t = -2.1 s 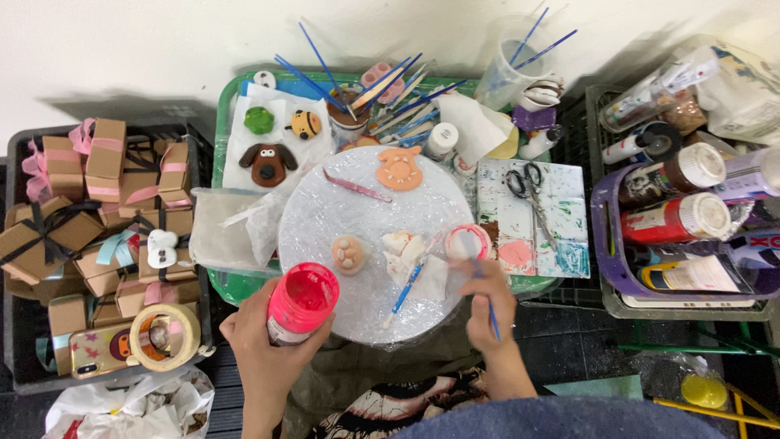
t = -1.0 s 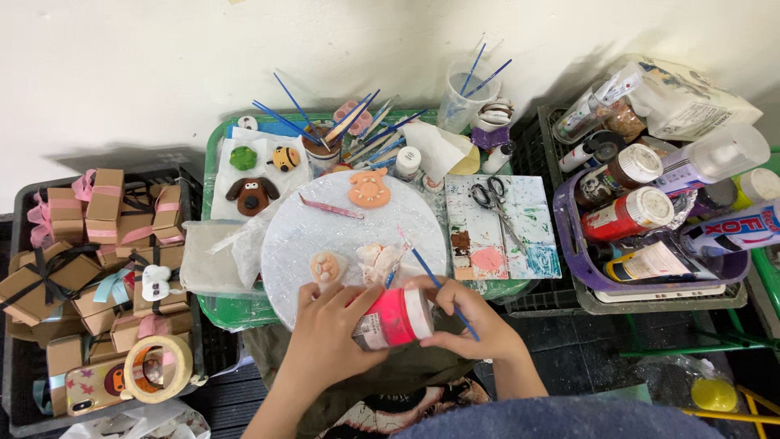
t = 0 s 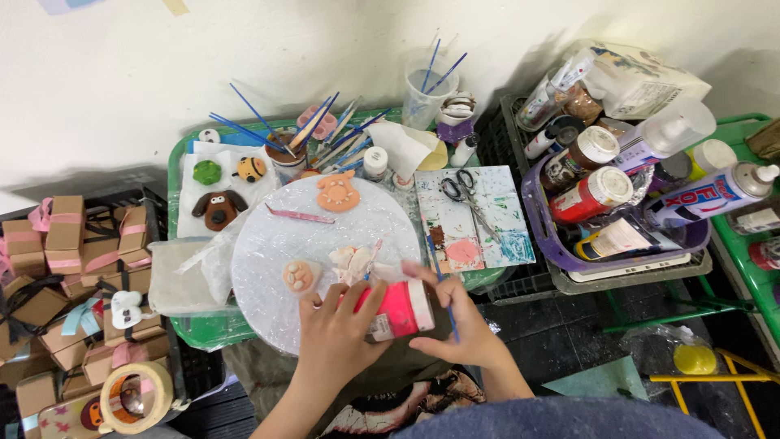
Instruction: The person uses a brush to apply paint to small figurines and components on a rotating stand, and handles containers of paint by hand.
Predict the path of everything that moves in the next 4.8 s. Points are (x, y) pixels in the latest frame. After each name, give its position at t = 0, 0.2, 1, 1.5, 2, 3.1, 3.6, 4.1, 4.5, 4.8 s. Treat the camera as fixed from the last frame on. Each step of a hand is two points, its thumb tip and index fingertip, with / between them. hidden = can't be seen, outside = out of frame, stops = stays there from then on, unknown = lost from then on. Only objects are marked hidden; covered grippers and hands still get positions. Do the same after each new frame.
pink paint jar: (390, 311) (405, 314) (394, 337) (406, 331) (402, 320) (245, 228) stops
large white jar lid: (420, 305) (438, 312) (431, 339) (439, 332) (433, 322) (232, 216) (230, 209) stops
thin blue paintbrush: (440, 278) (447, 273) (474, 307) (474, 304) (466, 304) (400, 123) (426, 240) (414, 257) (422, 283) (425, 272)
small white paint bottle: (375, 167) (375, 167) (375, 167) (375, 167) (375, 167) (379, 162) (371, 293) (360, 310) (368, 324) (378, 322)
small white bottle cap: (375, 157) (375, 157) (375, 157) (375, 157) (375, 157) (383, 149) (385, 276) (383, 292) (395, 317) (403, 312)
left hand: (390, 340)/(382, 286) (401, 338)/(401, 286) (387, 357)/(400, 305) (394, 352)/(410, 302) (383, 340)/(406, 291) (278, 243)/(241, 211) (390, 314)/(359, 266) (380, 325)/(365, 285) (379, 317)/(384, 307) (385, 319)/(382, 313)
right hand: (416, 334)/(445, 304) (433, 316)/(451, 297) (440, 371)/(475, 331) (436, 347)/(465, 321) (416, 349)/(448, 311) (372, 166)/(380, 142) (384, 275)/(410, 268) (381, 293)/(406, 282) (397, 316)/(413, 311) (401, 322)/(421, 307)

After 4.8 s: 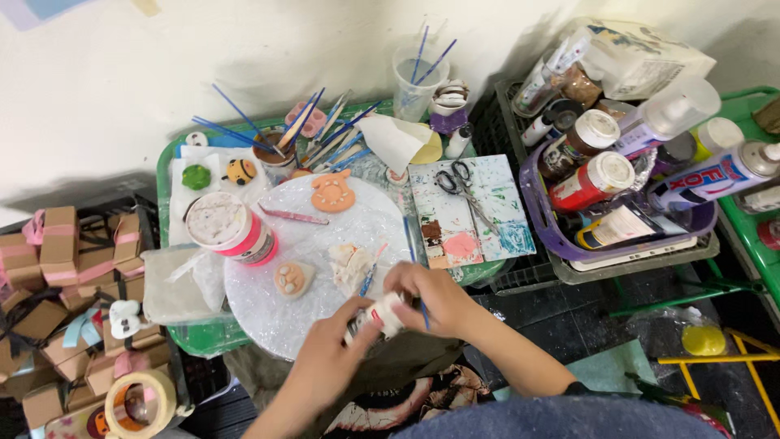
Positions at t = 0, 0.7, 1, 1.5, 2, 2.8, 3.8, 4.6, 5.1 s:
thin blue paintbrush: (416, 268) (453, 261) (434, 201) (486, 214) (481, 256) (420, 271) (407, 268) (399, 252) (412, 244)
small white paint bottle: (372, 321) (357, 317) (331, 311) (325, 294) (316, 295) (273, 302) (317, 317) (340, 313) (336, 309)
small white bottle cap: (396, 310) (419, 278) (402, 218) (394, 218) stops
left hand: (377, 319)/(374, 312) (344, 308)/(366, 309) (345, 330)/(330, 288) (341, 313)/(323, 274) (332, 311)/(309, 277) (298, 313)/(267, 284) (336, 333)/(318, 294) (352, 331)/(337, 291) (352, 328)/(334, 287)
right hand: (394, 321)/(413, 304) (409, 300)/(440, 280) (398, 233)/(420, 218) (496, 224)/(474, 208) (516, 264)/(488, 262) (426, 274)/(425, 271) (418, 266)/(413, 264) (403, 252)/(401, 251) (421, 238)/(418, 244)

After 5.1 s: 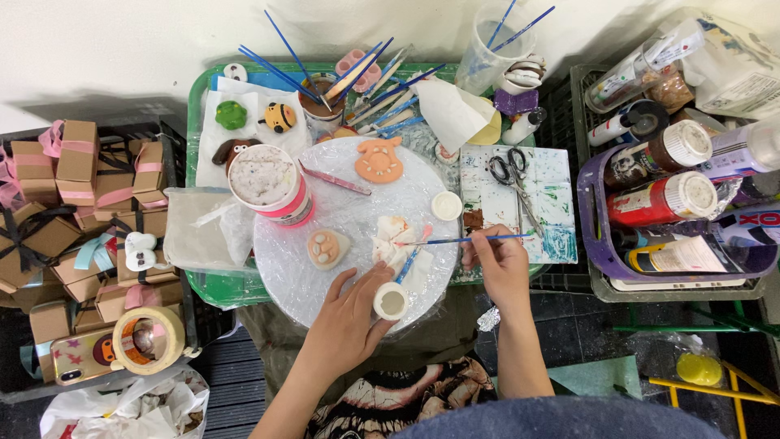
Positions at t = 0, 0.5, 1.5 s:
thin blue paintbrush: (464, 240) (450, 244) (442, 349)
left hand: (395, 320)/(384, 275) (396, 320)/(386, 276) (377, 320)/(379, 279)
right hand: (476, 236)/(472, 241) (458, 237)/(457, 245) (431, 337)/(435, 335)

